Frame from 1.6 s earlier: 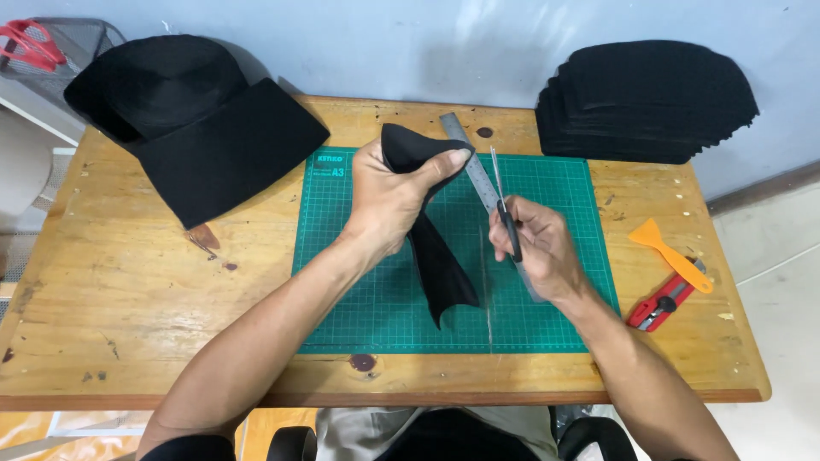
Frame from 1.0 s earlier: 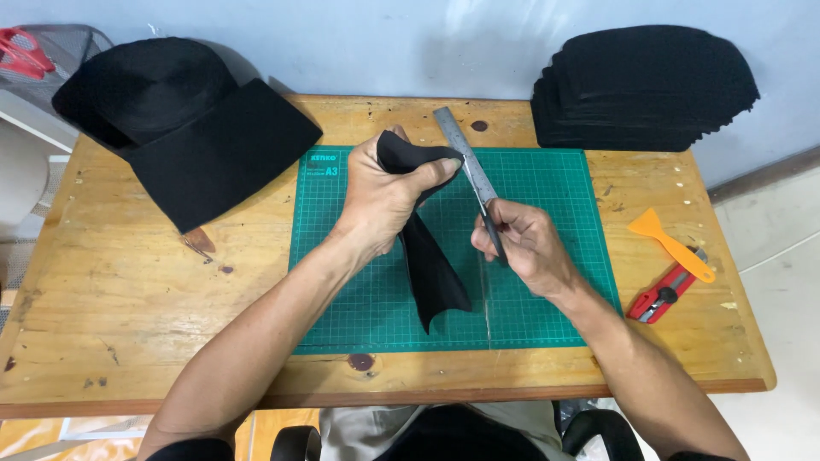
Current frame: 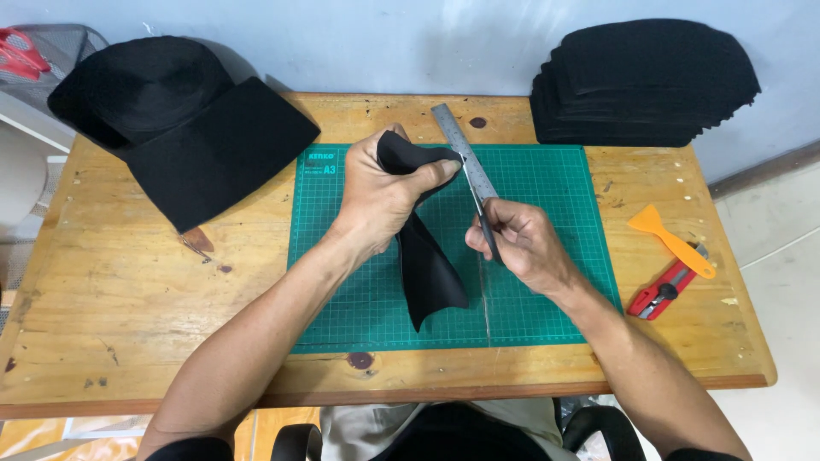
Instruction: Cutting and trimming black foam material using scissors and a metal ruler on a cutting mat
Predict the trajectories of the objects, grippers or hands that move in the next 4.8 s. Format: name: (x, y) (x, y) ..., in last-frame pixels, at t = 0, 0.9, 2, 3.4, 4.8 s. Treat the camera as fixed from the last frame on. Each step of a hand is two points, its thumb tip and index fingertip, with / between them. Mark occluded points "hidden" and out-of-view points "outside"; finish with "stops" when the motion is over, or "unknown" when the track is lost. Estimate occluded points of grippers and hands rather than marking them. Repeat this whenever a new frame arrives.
black foam strip: (414, 230) (441, 251) (437, 254) (399, 243) (388, 245)
left hand: (449, 165)/(416, 172) (476, 175)/(447, 190) (477, 182)/(445, 192) (468, 186)/(448, 178) (457, 186)/(445, 175)
right hand: (463, 231)/(474, 245) (461, 230)/(461, 241) (467, 238)/(463, 247) (466, 245)/(466, 259) (462, 253)/(462, 260)

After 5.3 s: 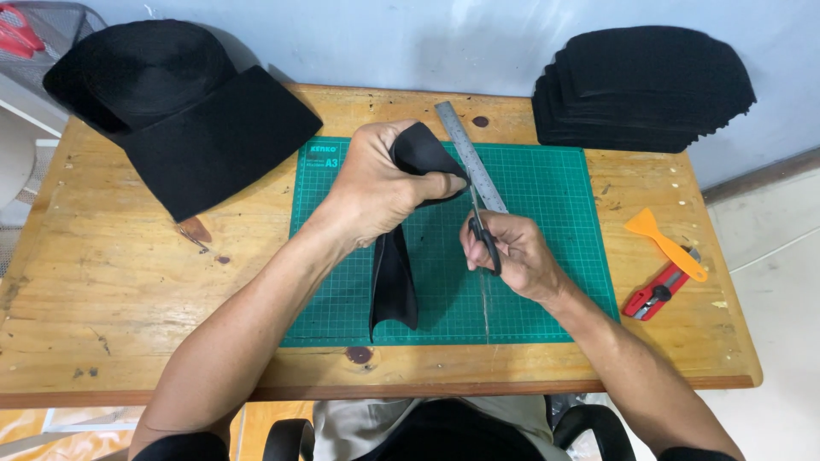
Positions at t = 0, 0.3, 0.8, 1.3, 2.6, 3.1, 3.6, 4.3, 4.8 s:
black foam strip: (391, 237) (385, 234) (376, 232) (407, 209) (446, 229) (448, 230) (445, 231) stops
black-handled scissors: (479, 220) (480, 222) (475, 217) (500, 181) (476, 208) stops
left hand: (461, 182)/(449, 170) (455, 183)/(446, 169) (446, 182)/(437, 168) (450, 144)/(433, 137) (464, 161)/(434, 181) (461, 162)/(433, 178) (460, 166)/(433, 181) stops
right hand: (466, 249)/(470, 260) (471, 249)/(470, 262) (461, 246)/(478, 261) (471, 204)/(470, 203) (457, 221)/(464, 237) (464, 222)/(463, 243) (456, 224)/(462, 242) stops

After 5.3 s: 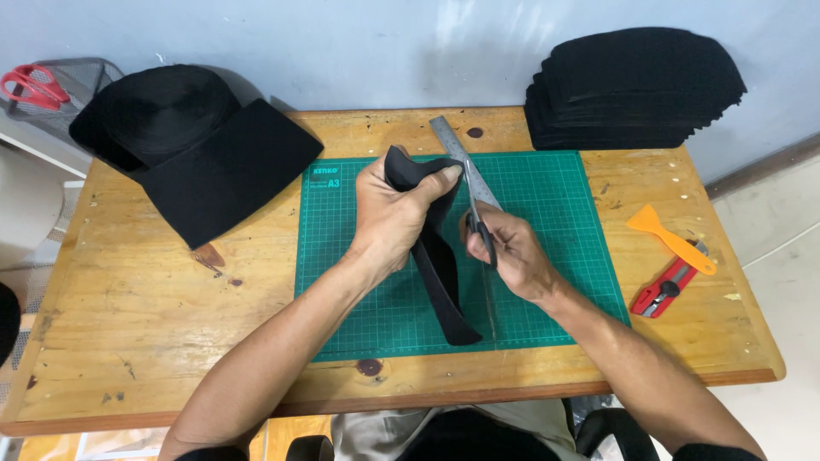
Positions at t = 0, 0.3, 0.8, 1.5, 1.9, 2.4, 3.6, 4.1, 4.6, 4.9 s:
black foam strip: (432, 243) (430, 246) (427, 247) (422, 245) (421, 245) (419, 246) (408, 245) (402, 244) (396, 244) (393, 243)
left hand: (448, 174)/(430, 184) (452, 176)/(435, 184) (454, 179)/(433, 187) (451, 179)/(430, 185) (453, 180)/(435, 185) (453, 183)/(437, 183) (450, 186)/(433, 185) (449, 189)/(434, 183) stops
right hand: (464, 234)/(471, 257) (472, 235)/(468, 250) (469, 236)/(470, 250) (463, 240)/(472, 254) (468, 239)/(469, 251) (467, 240)/(470, 254) (461, 247)/(473, 261) stops

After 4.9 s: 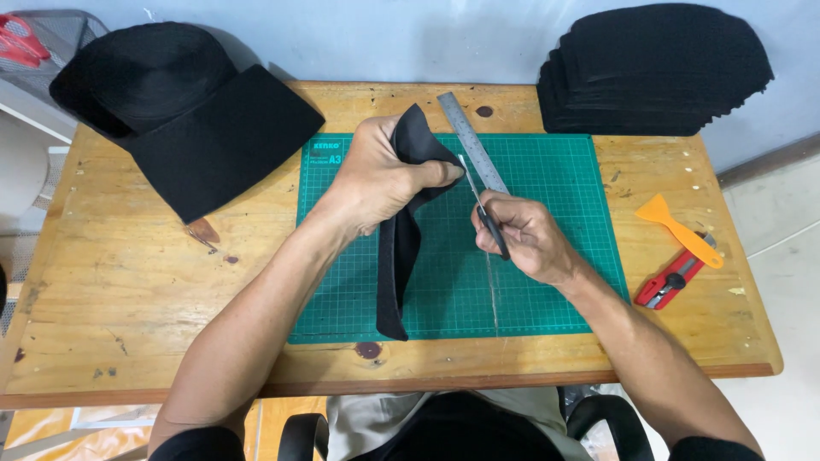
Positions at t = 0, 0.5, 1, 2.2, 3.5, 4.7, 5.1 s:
black foam strip: (398, 224) (395, 225) (397, 224) (421, 223) (441, 209) (407, 165) (467, 239)
black-handled scissors: (482, 210) (480, 211) (479, 210) (486, 206) (627, 119) (566, 147) (553, 150)
left hand: (457, 171)/(443, 161) (451, 174)/(438, 164) (451, 174)/(437, 164) (463, 157)/(447, 154) (473, 149)/(449, 138) (527, 179)/(510, 181) (441, 129)/(478, 152)
right hand: (468, 237)/(483, 250) (465, 240)/(484, 254) (467, 239)/(482, 254) (470, 222)/(470, 237) (588, 133)/(611, 128) (536, 165)/(586, 144) (523, 172)/(563, 135)

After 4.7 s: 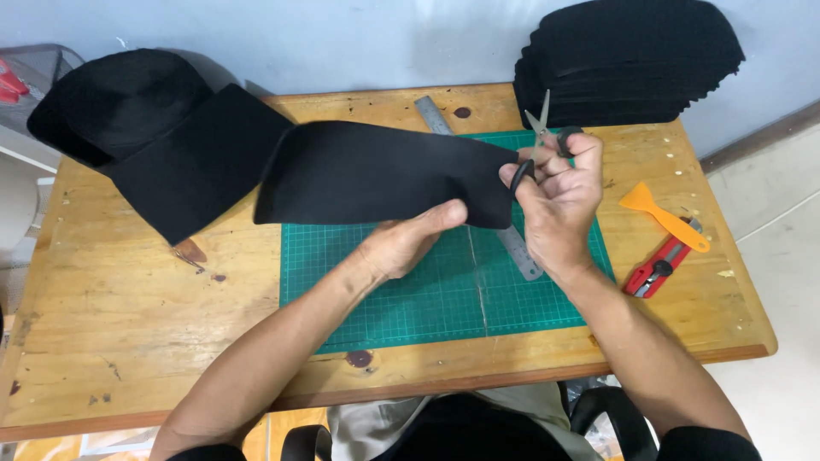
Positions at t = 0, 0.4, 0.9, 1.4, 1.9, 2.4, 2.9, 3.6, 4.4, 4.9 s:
black foam strip: (382, 173) (448, 241) (384, 247) (349, 253) (410, 250) (451, 228) (388, 172) (397, 125) (320, 70) (332, 70)
black-handled scissors: (538, 143) (526, 148) (511, 150) (522, 149) (514, 158) (496, 156) (527, 146) (513, 148) (477, 183) (481, 185)
left hand: (496, 180)/(486, 181) (408, 136)/(451, 155) (426, 169)/(444, 184) (423, 204)/(426, 218) (453, 177)/(443, 175) (429, 192)/(439, 185) (469, 202)/(454, 168) (458, 124)/(445, 128) (452, 125)/(432, 126) (459, 131)/(440, 134)
right hand: (510, 164)/(558, 139) (498, 171)/(535, 132) (485, 174)/(513, 146) (493, 178)/(520, 149) (485, 184)/(511, 158) (481, 180)/(508, 157) (494, 167)/(531, 149) (494, 161)/(493, 167) (463, 203)/(477, 217) (465, 207)/(478, 222)

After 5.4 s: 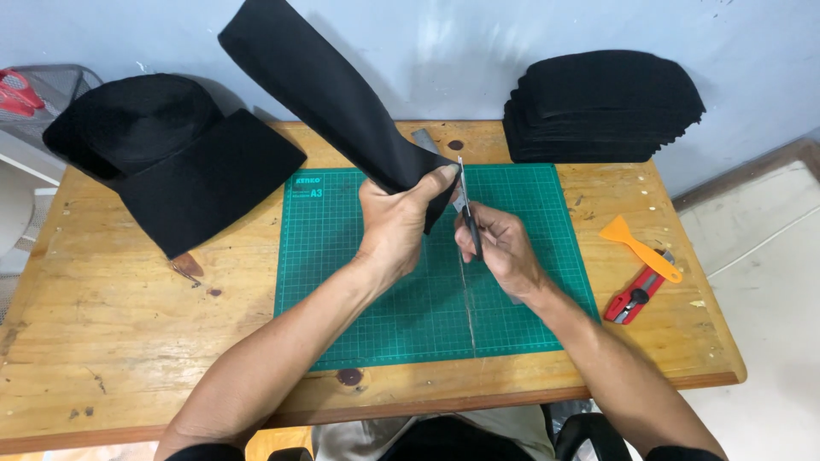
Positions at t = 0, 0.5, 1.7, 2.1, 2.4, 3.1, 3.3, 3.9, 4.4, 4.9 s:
black foam strip: (343, 109) (357, 121) (353, 125) (355, 122) (351, 120) (364, 108) (373, 103) (393, 102) (399, 101) (402, 101)
left hand: (455, 167)/(440, 172) (453, 178)/(441, 188) (463, 181)/(445, 189) (464, 183)/(447, 187) (463, 183)/(446, 190) (466, 180)/(451, 193) (468, 183)/(454, 195) (466, 181)/(453, 180) (466, 179)/(446, 174) (457, 188)/(438, 179)
right hand: (452, 230)/(462, 248) (451, 233)/(450, 248) (445, 232)/(444, 249) (443, 238)/(445, 250) (447, 236)/(447, 250) (457, 235)/(453, 250) (462, 237)/(451, 248) (458, 242)/(457, 256) (459, 246)/(461, 258) (455, 248)/(462, 263)

